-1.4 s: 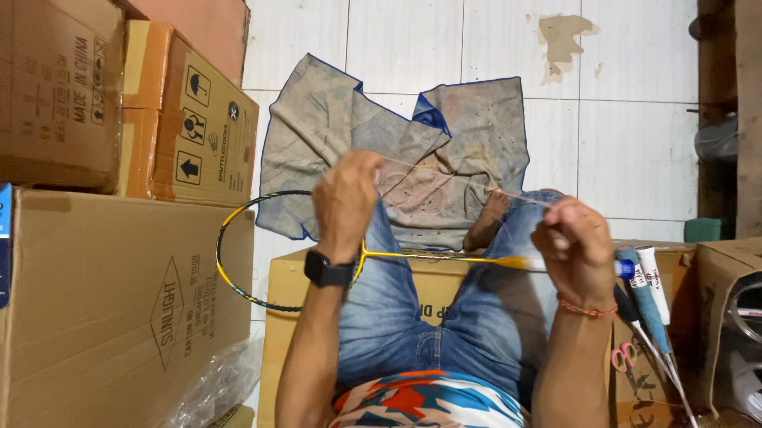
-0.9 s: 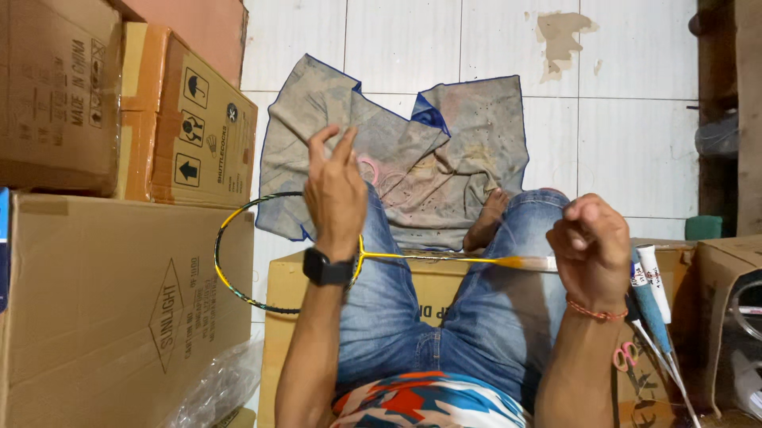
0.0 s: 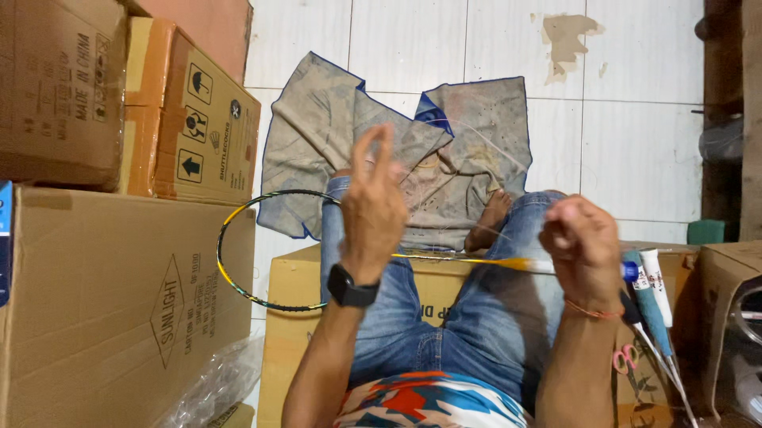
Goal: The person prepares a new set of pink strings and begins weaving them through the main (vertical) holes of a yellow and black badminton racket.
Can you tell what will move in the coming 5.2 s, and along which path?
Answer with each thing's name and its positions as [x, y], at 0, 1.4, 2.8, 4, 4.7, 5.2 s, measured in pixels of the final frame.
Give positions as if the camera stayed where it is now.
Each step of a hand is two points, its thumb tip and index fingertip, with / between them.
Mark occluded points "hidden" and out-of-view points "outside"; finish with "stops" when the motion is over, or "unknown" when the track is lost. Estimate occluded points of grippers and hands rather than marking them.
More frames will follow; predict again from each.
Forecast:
yellow and black badminton racket: [362, 253] [362, 253] [362, 253] [340, 66] [419, 337] [416, 353]
pink racket string: [435, 178] [427, 183] [420, 210] [412, 188] [444, 178] [438, 176]
left hand: [384, 174]/[387, 125] [414, 163]/[408, 137] [389, 166]/[406, 170] [329, 58]/[375, 45] [422, 335]/[443, 340] [414, 348]/[435, 351]
right hand: [562, 209]/[551, 220] [535, 219]/[521, 225] [466, 254]/[448, 252] [500, 202]/[489, 195] [601, 96]/[595, 87] [584, 108]/[579, 99]

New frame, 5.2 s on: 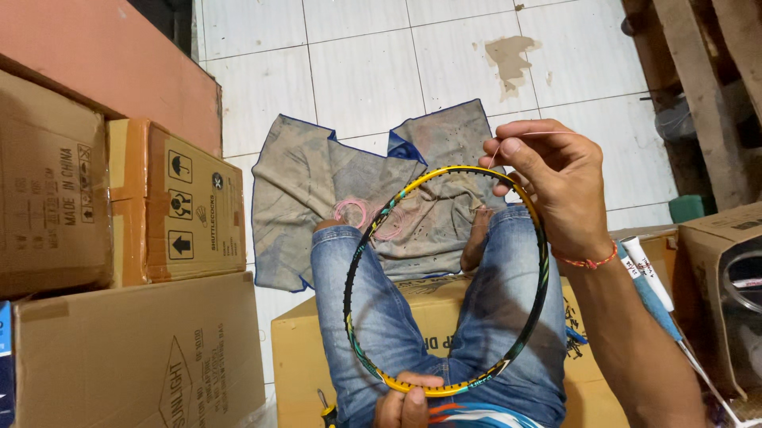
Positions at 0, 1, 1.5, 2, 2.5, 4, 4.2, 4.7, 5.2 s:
yellow and black badminton racket: [419, 390] [423, 396] [410, 389] [400, 421] [405, 414] [404, 402] [404, 401] [413, 363] [437, 281]
pink racket string: [395, 222] [389, 221] [393, 220] [455, 185] [458, 190] [474, 192] [474, 192] [399, 226] [484, 210]
left hand: [415, 386]/[438, 384] [414, 386]/[439, 388] [404, 377]/[430, 376] [416, 211]/[418, 180] [415, 215]/[425, 192] [447, 217]/[430, 209] [447, 218]/[429, 209] [400, 342]/[401, 305] [443, 289]/[438, 290]
right hand: [503, 144]/[498, 136] [496, 160]/[493, 152] [488, 194]/[480, 169] [468, 216]/[460, 191] [474, 218]/[467, 187] [473, 216]/[474, 211] [469, 218]/[468, 212] [478, 194]/[471, 175] [471, 251]/[468, 249]

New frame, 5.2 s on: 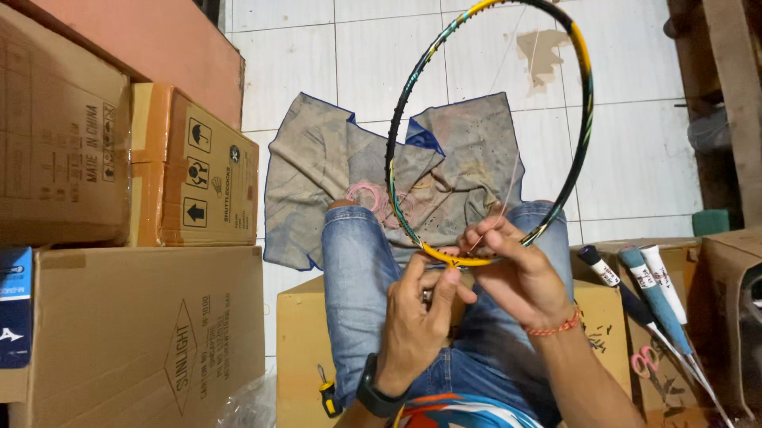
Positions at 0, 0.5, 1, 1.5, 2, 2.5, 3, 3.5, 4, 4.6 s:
yellow and black badminton racket: [452, 260] [451, 278] [449, 280] [438, 275] [435, 268] [427, 249] [439, 260] [437, 260] [442, 268] [434, 281]
pink racket string: [506, 196] [505, 200] [502, 202] [468, 184] [448, 182] [445, 190] [454, 190] [453, 191] [459, 190] [462, 194]
left hand: [456, 271]/[450, 273] [459, 288]/[464, 299] [458, 290]/[463, 297] [454, 285]/[444, 304] [446, 322]/[436, 330] [430, 256]/[435, 266] [431, 262]/[448, 264] [430, 263]/[447, 263] [439, 277]/[440, 284] [433, 290]/[431, 283]
right hand: [488, 237]/[485, 235] [475, 260]/[469, 252] [470, 267]/[464, 259] [459, 267]/[440, 270] [457, 306]/[442, 294] [454, 297]/[452, 297] [454, 290]/[444, 300] [453, 289]/[443, 299] [463, 272]/[453, 258] [453, 278]/[442, 273]

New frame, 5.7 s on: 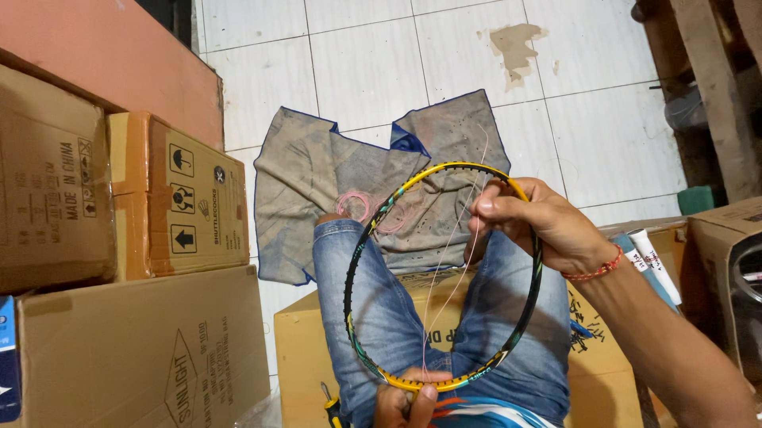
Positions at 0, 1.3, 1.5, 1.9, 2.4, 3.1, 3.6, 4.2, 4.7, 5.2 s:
yellow and black badminton racket: [419, 386] [422, 389] [422, 388] [417, 385] [420, 389] [409, 324] [391, 272] [416, 287] stops
pink racket string: [458, 273] [462, 278] [463, 270] [447, 258] [459, 252] [435, 220] [424, 229] [440, 192] stops
left hand: [429, 384]/[446, 379] [430, 380]/[441, 378] [430, 382]/[448, 376] [423, 383]/[441, 377] [427, 385]/[444, 381] [416, 325]/[433, 323] [401, 276]/[401, 303] [430, 292]/[425, 318] stops
right hand: [482, 207]/[483, 215] [486, 207]/[473, 178] [513, 167]/[502, 158] [573, 151]/[554, 152] [516, 151]/[519, 131] [482, 193]/[489, 161] [458, 411]/[448, 407] [434, 267]/[437, 268] stops

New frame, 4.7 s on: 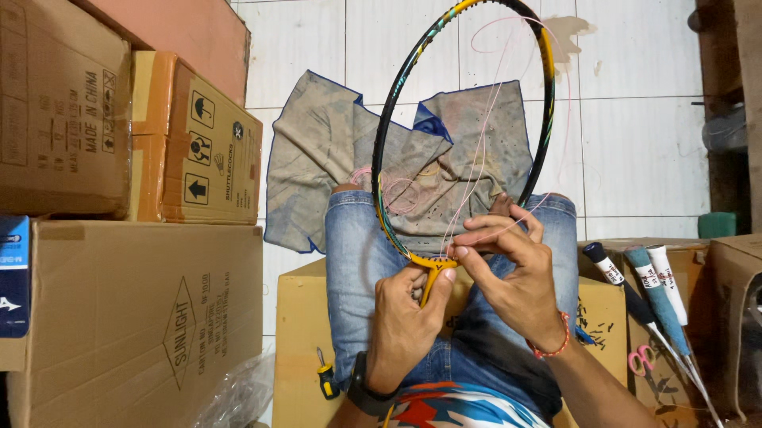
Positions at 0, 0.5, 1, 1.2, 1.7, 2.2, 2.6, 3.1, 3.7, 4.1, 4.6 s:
yellow and black badminton racket: [435, 264] [435, 264] [434, 265] [433, 265] [422, 261] [383, 225] [368, 212] [257, 227] [333, 203] [376, 194] [341, 194]
pink racket string: [476, 172] [477, 172] [476, 173] [475, 174] [451, 182] [404, 170] [414, 188] [404, 190] [383, 195] [385, 163] [368, 151]
left hand: [449, 271]/[444, 291] [449, 270]/[442, 294] [449, 271]/[439, 297] [449, 271]/[444, 289] [454, 296]/[438, 307] [401, 227]/[403, 244] [385, 217]/[388, 221] [274, 226]/[288, 233] [357, 208]/[358, 220] [394, 202]/[393, 203] [361, 203]/[363, 219]
right hand: [455, 249]/[459, 246] [454, 248]/[460, 245] [453, 249]/[457, 245] [451, 250]/[457, 248] [448, 288]/[442, 279] [444, 261]/[434, 247] [498, 191]/[484, 183] [540, 169]/[540, 192] [432, 216]/[450, 243] [437, 202]/[418, 197] [446, 208]/[443, 187]

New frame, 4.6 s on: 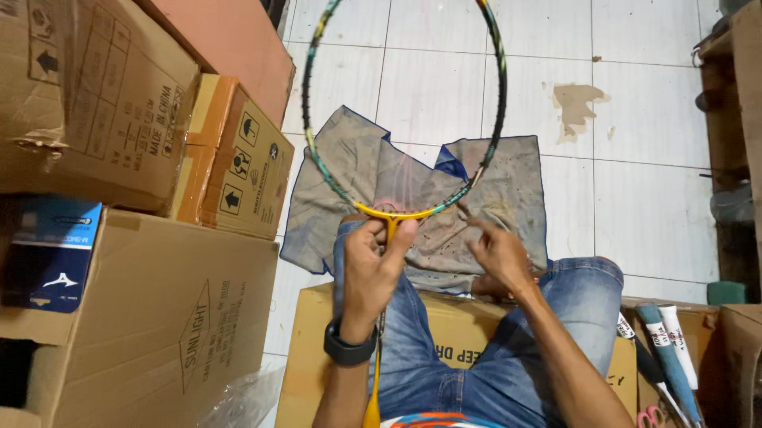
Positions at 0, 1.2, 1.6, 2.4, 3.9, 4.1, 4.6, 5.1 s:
yellow and black badminton racket: [393, 216] [395, 216] [441, 243] [443, 255] [448, 282] [436, 314] [431, 371] [432, 372]
pink racket string: [405, 184] [409, 193] [472, 193] [475, 201] [492, 206] [487, 219] [506, 256] [510, 258]
left hand: [410, 226]/[408, 241] [409, 216]/[411, 235] [461, 251]/[450, 275] [463, 264]/[451, 287] [465, 293]/[463, 254] [453, 321]/[461, 304] [449, 376]/[463, 380] [454, 375]/[467, 384]
right hand: [473, 243]/[470, 225] [457, 282]/[468, 286] [490, 276]/[472, 271] [481, 291]/[472, 292] [474, 280]/[468, 276] [500, 262]/[492, 265] [545, 204]/[543, 208] [547, 208]/[548, 214]

